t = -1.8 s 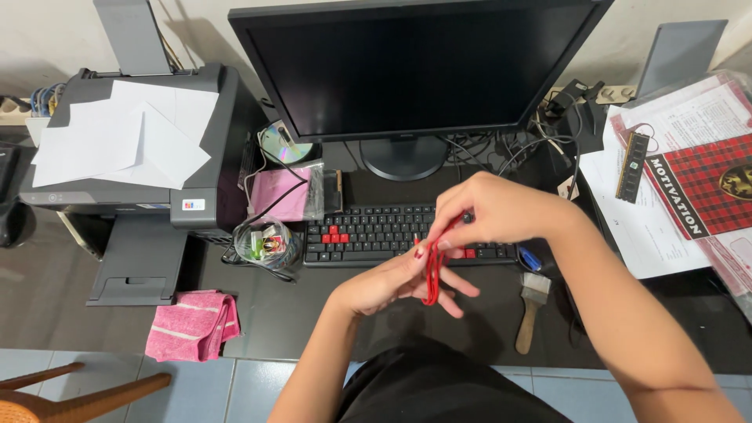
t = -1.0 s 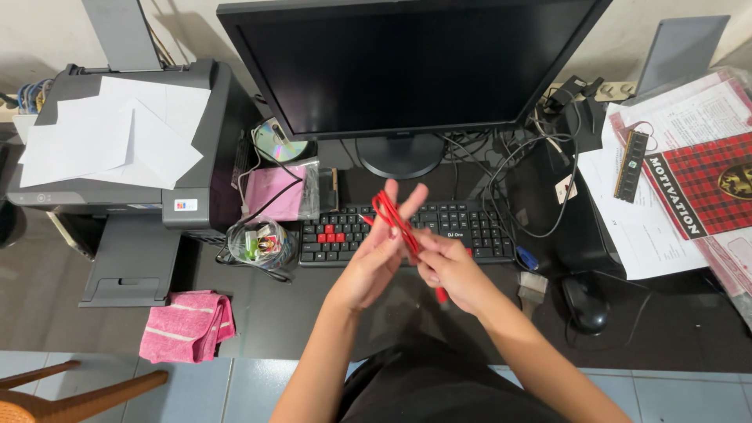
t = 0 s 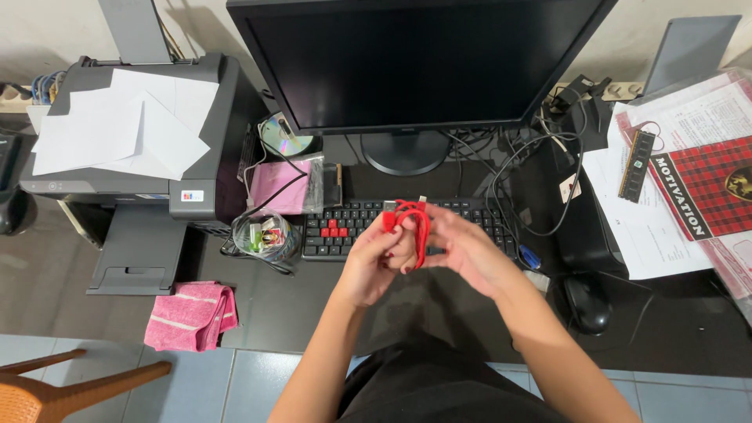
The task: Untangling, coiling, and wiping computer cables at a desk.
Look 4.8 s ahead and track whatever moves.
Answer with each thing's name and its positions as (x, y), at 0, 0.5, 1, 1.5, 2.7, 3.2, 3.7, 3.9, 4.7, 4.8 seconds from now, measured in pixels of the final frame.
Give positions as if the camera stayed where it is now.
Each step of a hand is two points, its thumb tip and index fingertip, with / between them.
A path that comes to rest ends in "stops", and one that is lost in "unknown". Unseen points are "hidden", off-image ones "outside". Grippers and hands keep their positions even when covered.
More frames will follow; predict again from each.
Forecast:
red USB cable: (411, 228) (413, 221) (388, 227) (315, 253) (205, 284) (201, 274) (244, 259) (267, 255) stops
yellow rubber band: hidden hidden hidden hidden hidden (243, 243) (271, 260) (287, 259) (272, 266) (263, 268)
left hand: (399, 230)/(414, 223) (406, 218)/(416, 213) (399, 229)/(398, 217) (322, 248)/(332, 236) (211, 282)/(218, 291) (211, 267)/(212, 276) (264, 259)/(263, 261) (285, 258)/(283, 254) (291, 276)/(261, 231) (282, 273)/(268, 247)
right hand: (444, 218)/(424, 207) (423, 234)/(417, 215) (406, 238)/(397, 225) (332, 264)/(321, 248) (265, 241)/(269, 241) (245, 240)/(250, 237) (275, 252)/(275, 257) (287, 243)/(274, 256) (269, 273)/(266, 242) (268, 267)/(273, 238)

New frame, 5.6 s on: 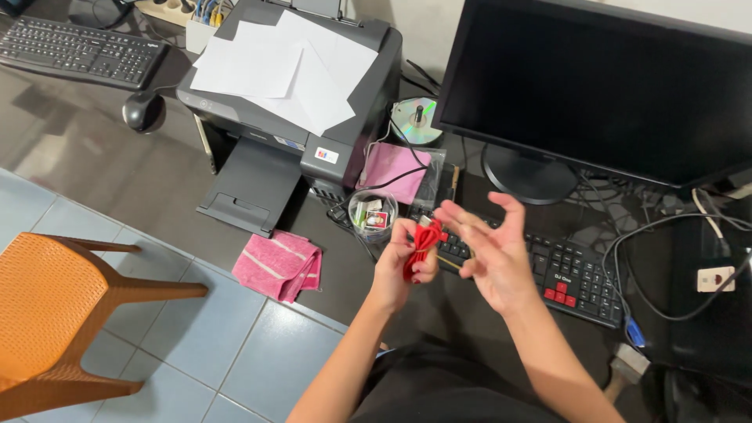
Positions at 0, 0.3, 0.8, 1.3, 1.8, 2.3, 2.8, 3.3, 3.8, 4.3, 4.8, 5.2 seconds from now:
red USB cable: (422, 244) (439, 270) (423, 240) (457, 250) (408, 235) (394, 220) (391, 212) (376, 217) (303, 199) stops
yellow rubber band: (444, 261) (450, 258) (458, 254) (468, 271) (437, 247) (421, 230) (397, 225) (374, 221) (302, 209) stops
left hand: (408, 245)/(414, 237) (443, 259)/(450, 235) (405, 220)/(435, 225) (440, 241)/(438, 237) (404, 237)/(414, 217) (383, 213)/(403, 211) (389, 233)/(392, 223) (374, 225)/(367, 207) (301, 210)/(308, 200) stops
right hand: (472, 227)/(494, 193) (455, 267)/(448, 252) (499, 260)/(486, 250) (485, 241)/(499, 187) (447, 261)/(451, 218) (469, 227)/(467, 208) (403, 215)/(469, 146) (378, 220)/(394, 144) (370, 200)/(364, 196) (371, 215)/(371, 216) stops

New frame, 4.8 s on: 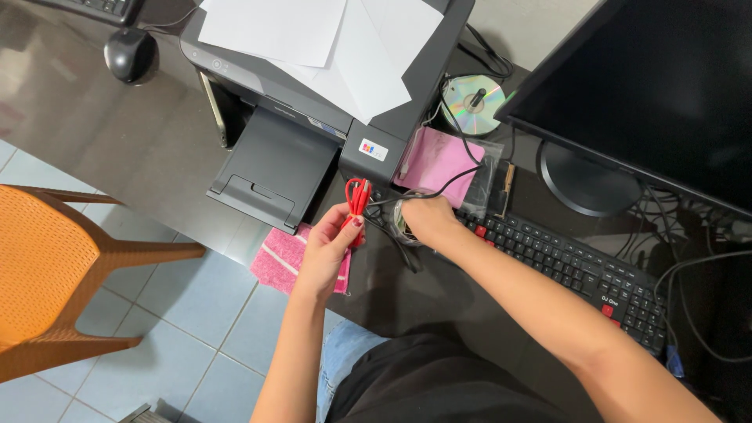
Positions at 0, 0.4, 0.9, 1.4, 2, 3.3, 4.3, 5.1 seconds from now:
red USB cable: (357, 209) (354, 212) (356, 217) (349, 229) (357, 239) (416, 220) (432, 207) (432, 207)
yellow rubber band: (357, 216) (354, 220) (356, 225) (350, 238) (358, 247) hidden hidden hidden
yellow rubber band: hidden hidden (442, 219) hidden hidden (409, 275) stops
left hand: (359, 220)/(364, 208) (357, 222)/(361, 212) (359, 228)/(365, 218) (352, 240)/(358, 233) (361, 250)/(365, 235) (421, 234)/(418, 214) (384, 215)/(377, 206) (545, 297)/(556, 284)
right hand: (414, 216)/(414, 215) (424, 217)/(420, 216) (447, 209)/(449, 203) (406, 222)/(409, 215) (431, 252)/(431, 262) (461, 274)/(456, 264) (465, 289)/(459, 281) (629, 305)/(621, 298)

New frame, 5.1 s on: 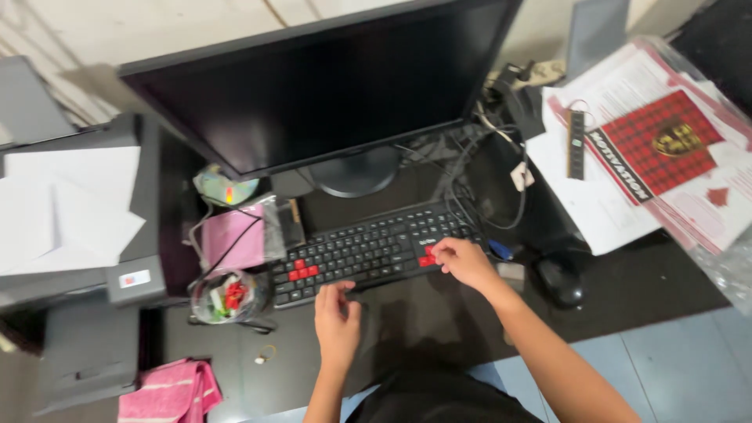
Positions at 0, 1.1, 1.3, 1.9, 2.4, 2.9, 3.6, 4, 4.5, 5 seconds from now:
black VGA cable with blue plug: (476, 182) (456, 209) (454, 183) (449, 180) (422, 138) (438, 179) (441, 183) (496, 208) (496, 191) (478, 158)
left hand: (351, 303)/(350, 288) (418, 198)/(448, 203) (456, 215)/(477, 232) (394, 266)/(425, 281) (332, 252)/(371, 259) (254, 268)/(289, 262) (255, 275)/(294, 272) (354, 259)/(377, 254) (528, 194)/(528, 179) (390, 155)/(422, 134)
right hand: (437, 253)/(432, 251) (487, 296)/(477, 287) (501, 275)/(493, 254) (514, 171)/(526, 143) (595, 180)/(588, 110) (593, 209)/(575, 205) (625, 190)/(615, 162) (616, 171)/(624, 131) (533, 209)/(516, 132) (560, 154)/(549, 141)

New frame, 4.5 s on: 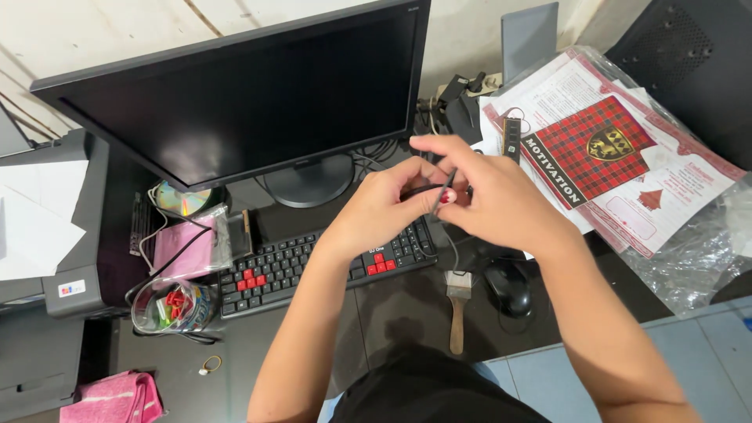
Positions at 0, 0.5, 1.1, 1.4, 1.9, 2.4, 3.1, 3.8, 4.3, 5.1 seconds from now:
black VGA cable with blue plug: (441, 200) (429, 170) (477, 251) (468, 257) (457, 265) (446, 235) (394, 208) (372, 296) (360, 298) (451, 227)
left hand: (438, 197)/(440, 183) (319, 163)/(359, 145) (310, 192)/(332, 217) (367, 224)/(367, 202) (291, 211)/(344, 194) (408, 194)/(415, 176) (307, 237)/(325, 245) (219, 278)/(249, 307) (219, 281)/(247, 301) (361, 223)/(375, 225)
right hand: (441, 210)/(417, 139) (476, 161)/(466, 149) (565, 150)/(559, 144) (509, 141)/(501, 136) (559, 170)/(551, 160) (452, 223)/(450, 217) (452, 252)/(430, 248) (382, 192)/(391, 181) (421, 194)/(414, 194) (413, 227)/(405, 230)

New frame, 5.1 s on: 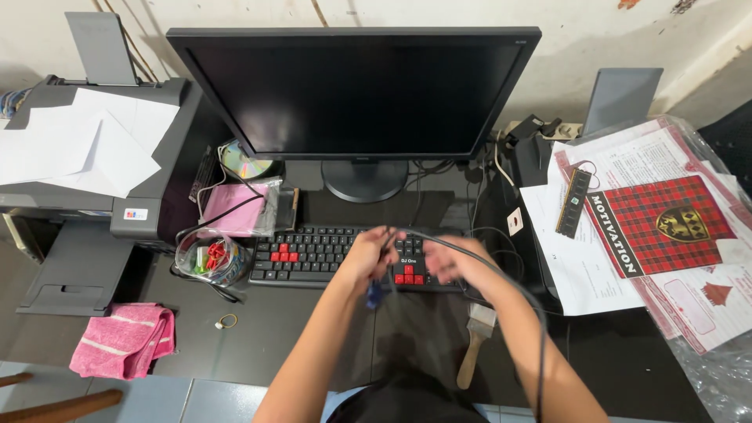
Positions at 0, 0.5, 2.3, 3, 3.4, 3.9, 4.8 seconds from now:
black VGA cable with blue plug: (476, 256) (460, 236) (423, 167) (419, 171) (318, 190) (384, 148) (378, 180)
left hand: (387, 230)/(400, 235) (386, 251)/(401, 261) unknown
right hand: (438, 247)/(429, 247) (414, 189)/(410, 185) (456, 163)/(427, 153) (443, 162)/(414, 152) (429, 173)/(407, 165) (447, 179)/(432, 187) (375, 213)/(387, 194)

